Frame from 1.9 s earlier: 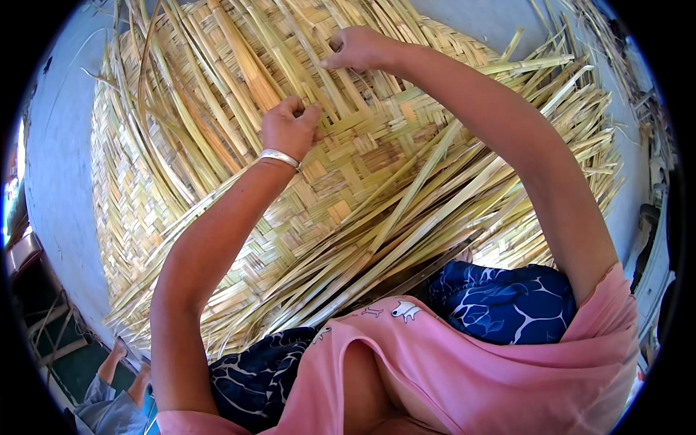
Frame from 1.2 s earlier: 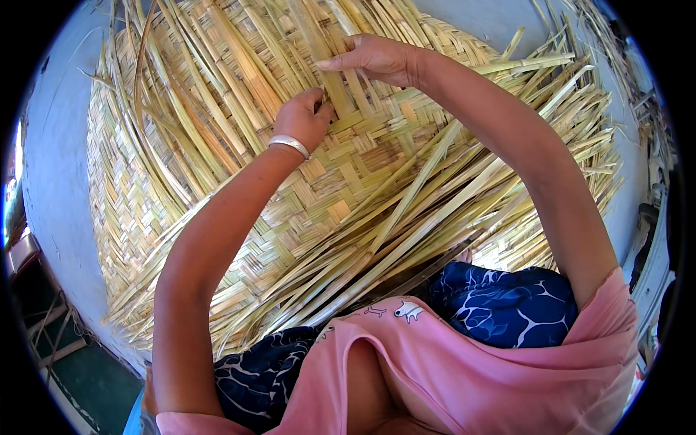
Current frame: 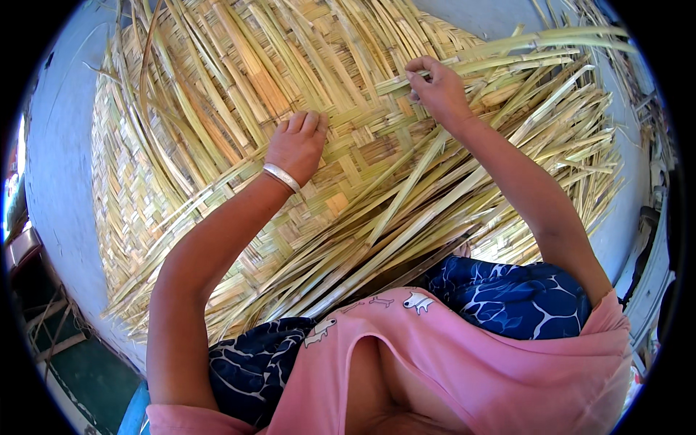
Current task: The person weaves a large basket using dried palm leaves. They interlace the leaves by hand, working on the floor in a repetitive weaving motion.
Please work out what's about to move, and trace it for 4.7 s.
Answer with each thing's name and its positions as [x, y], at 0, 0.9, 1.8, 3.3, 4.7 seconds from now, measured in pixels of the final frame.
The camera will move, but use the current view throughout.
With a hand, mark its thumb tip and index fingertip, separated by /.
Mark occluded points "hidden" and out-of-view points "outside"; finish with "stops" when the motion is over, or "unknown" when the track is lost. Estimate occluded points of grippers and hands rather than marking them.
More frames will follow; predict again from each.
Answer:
bunch of green palm leaf strips: [495, 51] [445, 70] stops
thin pale palm leaf strip: hidden hidden [175, 116] [163, 108] [178, 186]
left hand: [314, 139]/[324, 116] [224, 164]/[217, 170] [213, 139]/[208, 131] [222, 140]/[231, 122] [201, 182]/[195, 172]
right hand: [411, 73]/[408, 70] [351, 123]/[334, 118] [251, 147]/[263, 139] [255, 147]/[256, 135] [260, 142]/[253, 132]

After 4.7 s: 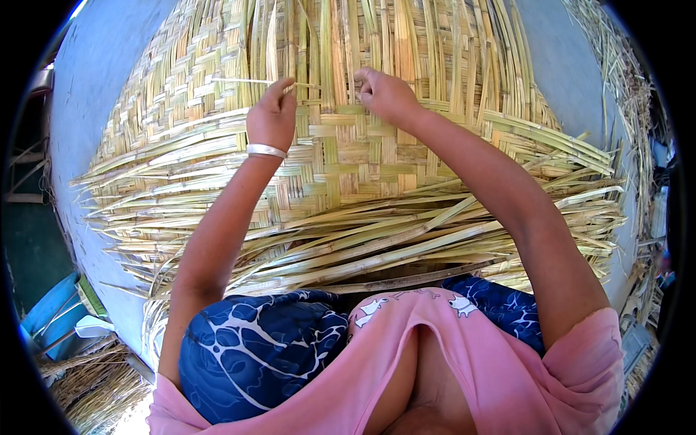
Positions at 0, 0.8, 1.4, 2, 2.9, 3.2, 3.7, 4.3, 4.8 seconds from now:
thin pale palm leaf strip: [261, 82] hidden hidden hidden [266, 106] [266, 106] [266, 106] [258, 107] [251, 110]
long green palm leaf strip: hidden hidden hidden hidden hidden hidden [306, 7] [326, 24] [338, 9]
left hand: [292, 91]/[291, 79] [312, 100]/[301, 97] [315, 100]/[304, 98] [312, 101]/[304, 97] [314, 144]/[327, 124] [318, 144]/[324, 123] [316, 126]/[318, 108] [267, 112]/[268, 113] [255, 113]/[262, 102]
right hand: [364, 94]/[359, 82] [376, 123]/[373, 118] [368, 123]/[370, 123] [353, 76]/[358, 68] [339, 61]/[354, 54] [344, 54]/[359, 45] [315, 43]/[319, 24] [321, 8]/[324, 9] outside

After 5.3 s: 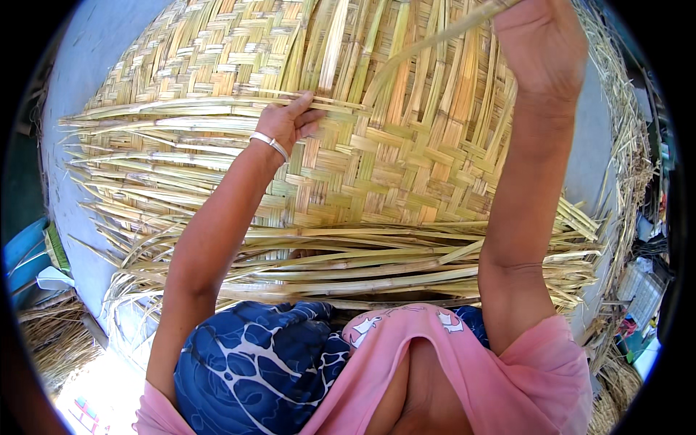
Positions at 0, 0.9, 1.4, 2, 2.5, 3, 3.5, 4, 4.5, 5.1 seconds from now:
thin pale palm leaf strip: [304, 98] [300, 105] [306, 103] [310, 86] [259, 45] hidden hidden hidden hidden hidden
long green palm leaf strip: [462, 26] [389, 43] hidden hidden hidden hidden hidden hidden hidden hidden
left hand: [308, 95]/[310, 95] [323, 128]/[319, 135] [308, 109]/[307, 110] [317, 91]/[318, 89] [279, 49]/[271, 54] outside [313, 64]/[309, 52] [315, 64]/[320, 52] [345, 77]/[336, 70] [337, 88]/[331, 76]
right hand: outside [353, 115]/[354, 106] [348, 115]/[352, 109] [344, 109]/[350, 105] [344, 111]/[351, 109] [350, 110]/[357, 113] [351, 105]/[355, 105] [356, 104]/[357, 99] [358, 101]/[361, 100] [368, 121]/[360, 102]

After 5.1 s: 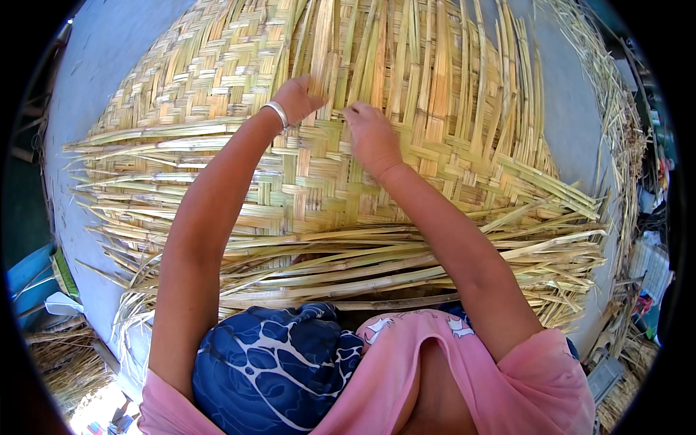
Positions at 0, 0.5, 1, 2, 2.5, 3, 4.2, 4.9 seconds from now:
long yellow palm leaf strip: hidden hidden hidden hidden hidden hidden [517, 53] [509, 32]
pair of tan palm leaf strips: [323, 49] [345, 30] hidden hidden hidden hidden hidden hidden
left hand: [324, 100]/[318, 90] [335, 114]/[332, 78] [324, 141]/[325, 115] [324, 168]/[321, 130] [318, 172]/[316, 125] [325, 168]/[317, 131] [518, 67]/[511, 58] [513, 41]/[504, 38]
right hand: [355, 128]/[346, 111] [350, 136]/[347, 125] [438, 216]/[447, 207] [523, 175]/[521, 172] [527, 129]/[523, 124] [542, 109]/[535, 103] [515, 114]/[520, 102] [516, 115]/[520, 105]

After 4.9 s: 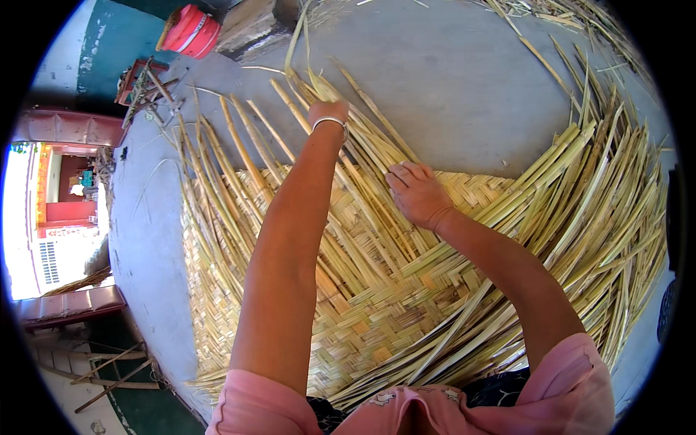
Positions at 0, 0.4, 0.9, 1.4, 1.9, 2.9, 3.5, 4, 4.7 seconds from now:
long yellow palm leaf strip: [332, 100] [320, 81] [483, 56] [498, 55] [486, 77] [468, 65] [547, 33] [576, 21] [184, 311]
wide split yellow palm leaf strip: hidden hidden hidden hidden [324, 132] [222, 74] [461, 66] [479, 90] [192, 328]
left hand: [342, 103]/[338, 107] [307, 66]/[319, 63] [438, 123]/[435, 122] [362, 81]/[364, 83] [342, 145]/[337, 145] [219, 77]/[237, 72] [392, 184]/[389, 183] [386, 236]/[385, 231] [142, 300]/[182, 253]
right hand: [400, 191]/[394, 175] [397, 182]/[393, 167] [487, 77]/[464, 78] [467, 100]/[454, 105] [424, 167]/[431, 172] [426, 149]/[427, 156] [468, 101]/[426, 91] [490, 135]/[452, 143] [321, 370]/[333, 367]

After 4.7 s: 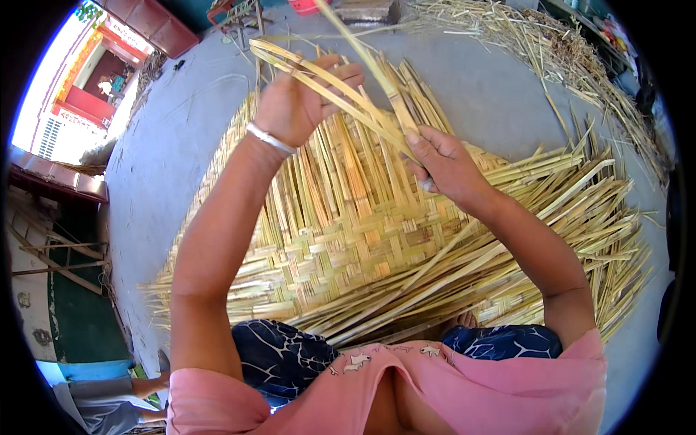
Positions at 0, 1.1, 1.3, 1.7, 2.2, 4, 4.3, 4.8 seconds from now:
long yellow palm leaf strip: [364, 54] [246, 232] [265, 256] [246, 262] hidden hidden hidden hidden
wide split yellow palm leaf strip: [326, 85] [270, 232] [284, 255] [300, 251] [293, 244] hidden hidden [252, 234]
broad green palm leaf strip: hidden hidden hidden hidden [264, 214] [253, 203] [255, 202] [247, 212]
pair of tan palm leaf strips: hidden hidden [271, 213] [271, 213] [271, 213] [263, 183] [261, 187] [271, 203]
left hand: [304, 53]/[341, 57] [173, 226]/[175, 229] [219, 231]/[203, 230] [299, 250]/[300, 251] [287, 250]/[288, 256] [263, 212]/[268, 208] [265, 211]/[273, 207] [259, 218]/[267, 213]
right hand: [411, 135]/[406, 155] [362, 221]/[372, 223] [334, 237]/[344, 238] [323, 241]/[333, 243] [314, 229]/[320, 227] [293, 196]/[293, 194] [291, 180]/[287, 182] [270, 178]/[265, 189]

